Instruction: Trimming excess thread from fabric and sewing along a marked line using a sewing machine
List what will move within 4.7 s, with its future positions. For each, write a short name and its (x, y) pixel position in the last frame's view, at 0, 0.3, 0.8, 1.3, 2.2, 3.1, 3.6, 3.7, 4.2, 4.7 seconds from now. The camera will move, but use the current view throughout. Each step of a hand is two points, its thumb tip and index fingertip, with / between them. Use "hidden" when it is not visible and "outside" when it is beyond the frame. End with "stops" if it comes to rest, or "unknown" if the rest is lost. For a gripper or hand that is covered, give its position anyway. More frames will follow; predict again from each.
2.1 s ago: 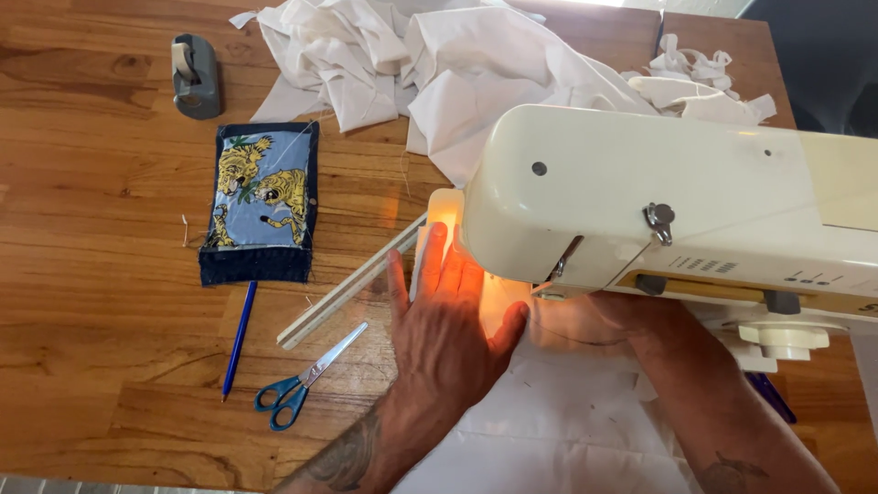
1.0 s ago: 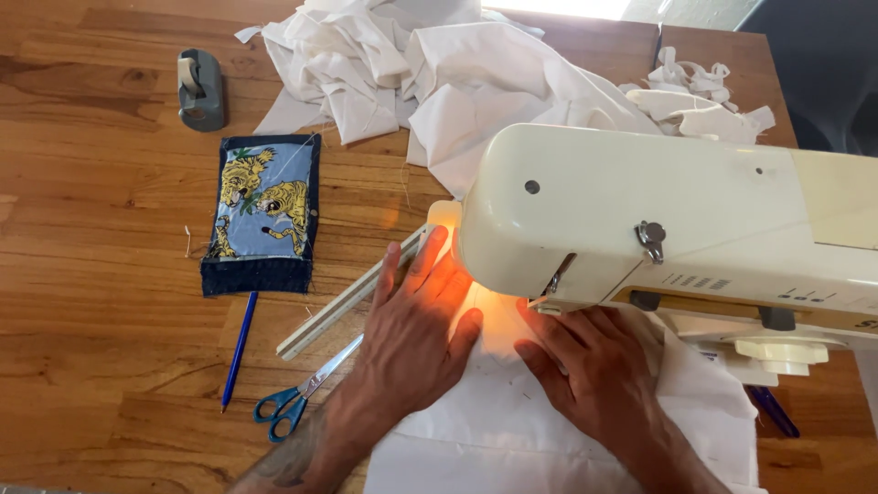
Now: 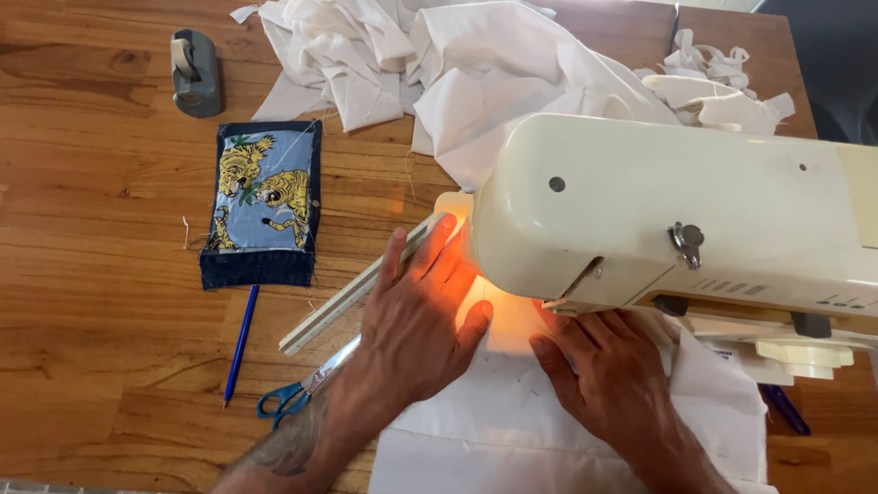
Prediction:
white fabric with marked lines: (528, 405) (523, 400) (500, 381) (494, 368) (480, 351) (471, 338) (462, 331) (462, 332) (459, 333) (478, 345)
left hand: (481, 307)/(483, 251) (480, 300)/(479, 258) (472, 279)/(483, 223) (474, 268)/(474, 240) (474, 250)/(502, 206) (465, 267)/(503, 206) (471, 242)/(514, 199) (472, 241)/(514, 196) (467, 248)/(516, 195) (452, 358)/(367, 273)
right hand: (539, 337)/(538, 304) (536, 338)/(539, 301) (521, 343)/(533, 300) (512, 347)/(528, 300) (486, 386)/(505, 314) (456, 397)/(491, 299) (436, 386)/(489, 285) (435, 384)/(490, 285) (429, 404)/(470, 312) (509, 391)/(553, 344)

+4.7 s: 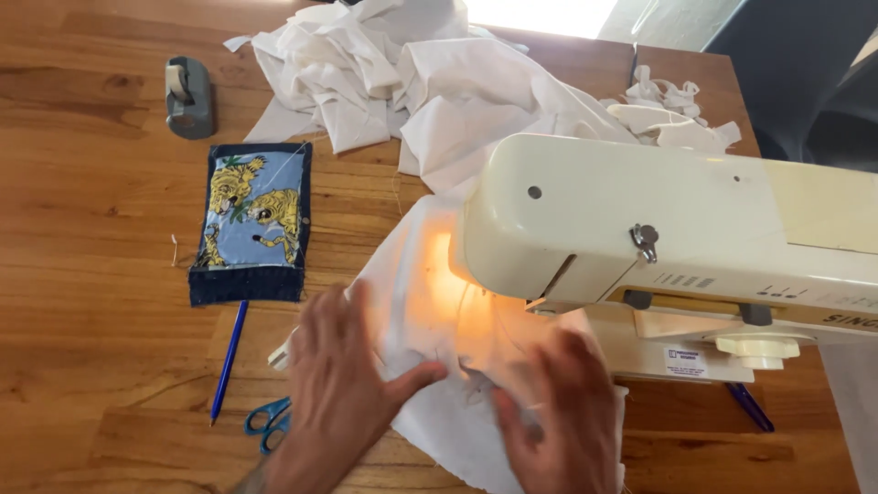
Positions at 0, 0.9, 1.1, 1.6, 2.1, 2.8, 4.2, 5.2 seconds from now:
white fabric with marked lines: (466, 350) (470, 361) (474, 363) (481, 378) (465, 375) (456, 362) (439, 347) (426, 350)
left hand: (441, 364)/(359, 283) (342, 424)/(322, 434) (325, 403)/(312, 406) (390, 356)/(369, 310) (447, 301)/(456, 298) (462, 288)/(475, 257) (464, 259)/(489, 236) (465, 292)/(469, 247)
right hand: (496, 394)/(537, 346) (643, 430)/(635, 425) (622, 444)/(636, 441) (638, 421)/(621, 404) (468, 410)/(493, 345) (451, 403)/(488, 327) (413, 387)/(467, 307) (430, 384)/(470, 313)

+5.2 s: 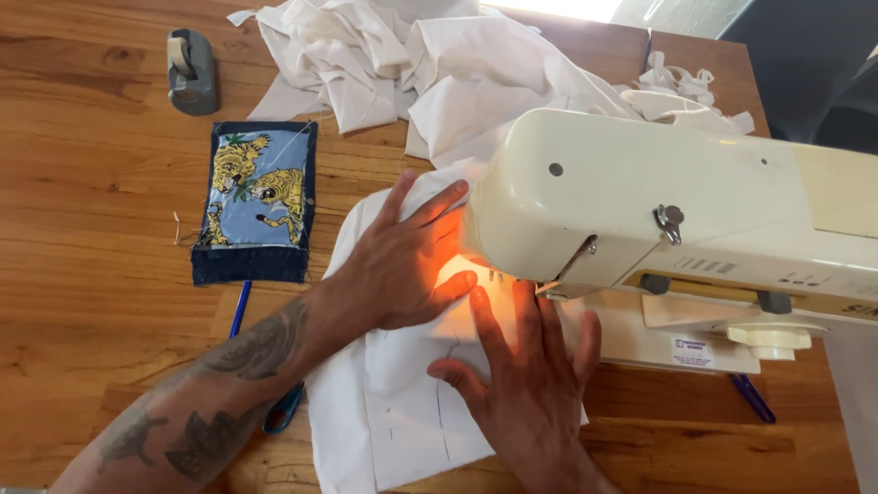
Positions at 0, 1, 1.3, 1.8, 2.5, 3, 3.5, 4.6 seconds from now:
white fabric with marked lines: (432, 336) (433, 312) (430, 305) (437, 301) (452, 295) (446, 289) (450, 284) (445, 294)
left hand: (473, 279)/(477, 234) (469, 261)/(492, 212) (467, 256)/(495, 204) (480, 306)/(480, 242) (488, 316)/(486, 243) (486, 312)/(479, 249) (475, 301)/(482, 230) (468, 278)/(475, 218)
right hand: (435, 370)/(477, 300) (419, 365)/(471, 288) (415, 360)/(469, 287) (490, 364)/(519, 314) (536, 307)/(582, 325) (549, 300)/(559, 306) (544, 302)/(573, 327) (546, 300)/(565, 316)

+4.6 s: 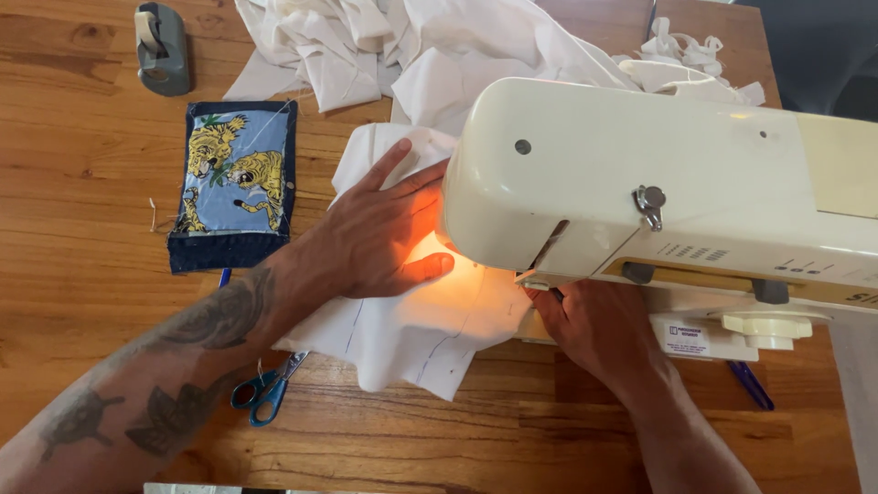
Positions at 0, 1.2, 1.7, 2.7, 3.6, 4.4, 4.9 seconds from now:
white fabric with marked lines: (428, 281) (423, 275) (427, 260) (433, 281) (428, 250) (424, 239) (424, 232)
left hand: (449, 265)/(457, 202) (453, 237)/(459, 169) (443, 273)/(464, 220) (449, 245)/(455, 196) (456, 274)/(458, 244) (450, 258)/(445, 235) (450, 239)/(453, 190)
right hand: (534, 287)/(554, 303) (567, 273)/(571, 284) (519, 284)/(542, 308) (548, 255)/(535, 224) (516, 284)/(543, 309) (521, 262)/(551, 299) (517, 257)/(541, 267)

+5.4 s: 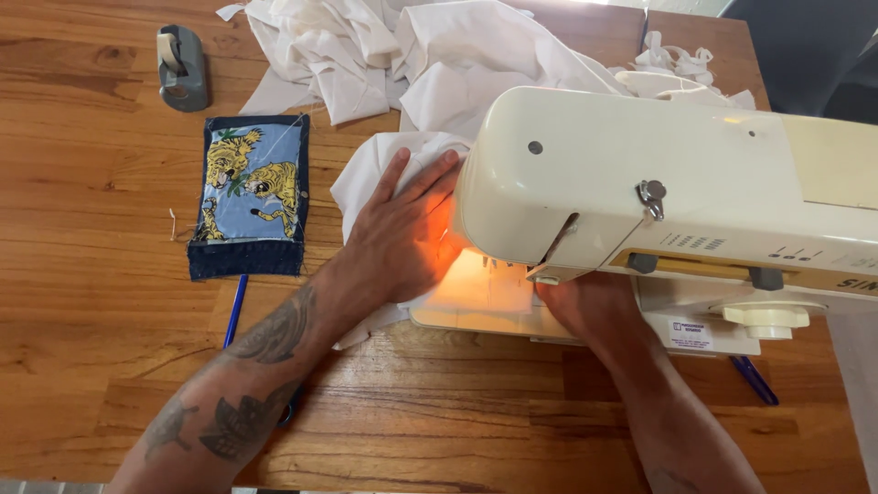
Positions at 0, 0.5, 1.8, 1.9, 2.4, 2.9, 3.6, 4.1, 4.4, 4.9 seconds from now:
white fabric with marked lines: (432, 231) (411, 214) (394, 198) (393, 188) (396, 211) (395, 204) (392, 200) (384, 235) (390, 248) (390, 248)
left hand: (457, 234)/(464, 184) (477, 324)/(474, 255) (495, 345)/(477, 227) (493, 342)/(478, 222) (494, 353)/(471, 239) (499, 341)/(473, 233) (495, 328)/(468, 222) (425, 193)/(463, 173) (446, 105)/(543, 160) (456, 249)/(482, 209)
right hand: (520, 250)/(526, 233) (513, 313)/(514, 266) (530, 282)/(536, 291) (531, 282)/(537, 290) (534, 299)/(522, 278) (537, 286)/(525, 274) (540, 278)/(546, 292) (676, 356)/(648, 335) (783, 424)/(758, 404) (723, 396)/(754, 369)

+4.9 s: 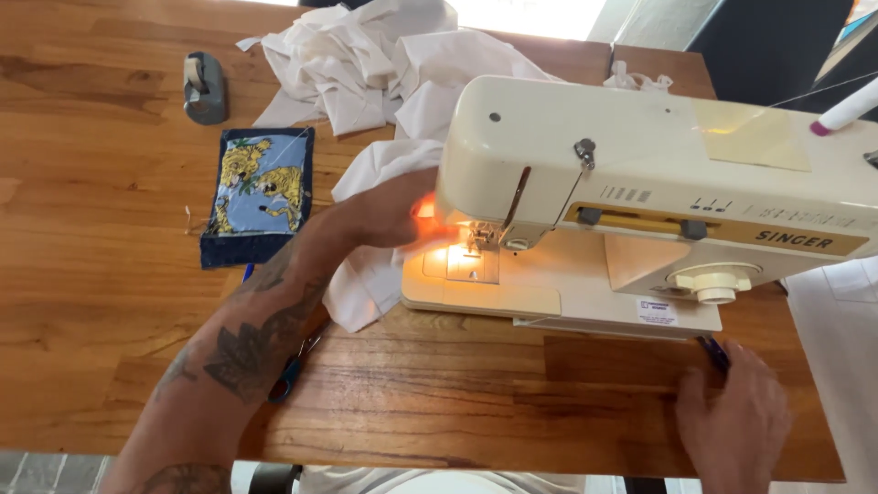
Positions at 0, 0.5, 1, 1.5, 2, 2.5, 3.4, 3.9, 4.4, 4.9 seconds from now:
white fabric with marked lines: (384, 220) (380, 219) (375, 217) (374, 218) (377, 217) (381, 212) (380, 225) (351, 275) (359, 376) (399, 380)
purple thread snips: (716, 354) (716, 354) (716, 354) (716, 354) (708, 360) (518, 339) (465, 296) (466, 364) hidden hidden
left hand: (444, 233)/(467, 199) (462, 226)/(428, 215) (458, 228)/(434, 223) (443, 213)/(432, 213) (414, 227)/(418, 231) (412, 239)/(415, 242) (374, 247)/(364, 193) (329, 364)/(331, 289) outside (343, 255)/(301, 232)
right hand: (694, 374)/(721, 348) (862, 270)/(844, 252) (831, 209)/(831, 176) (869, 246)/(838, 205) (708, 375)/(721, 368) (520, 352)/(530, 315) (454, 315)/(467, 283) (447, 368)/(440, 349) (455, 335)/(446, 338) (505, 332)/(489, 342)

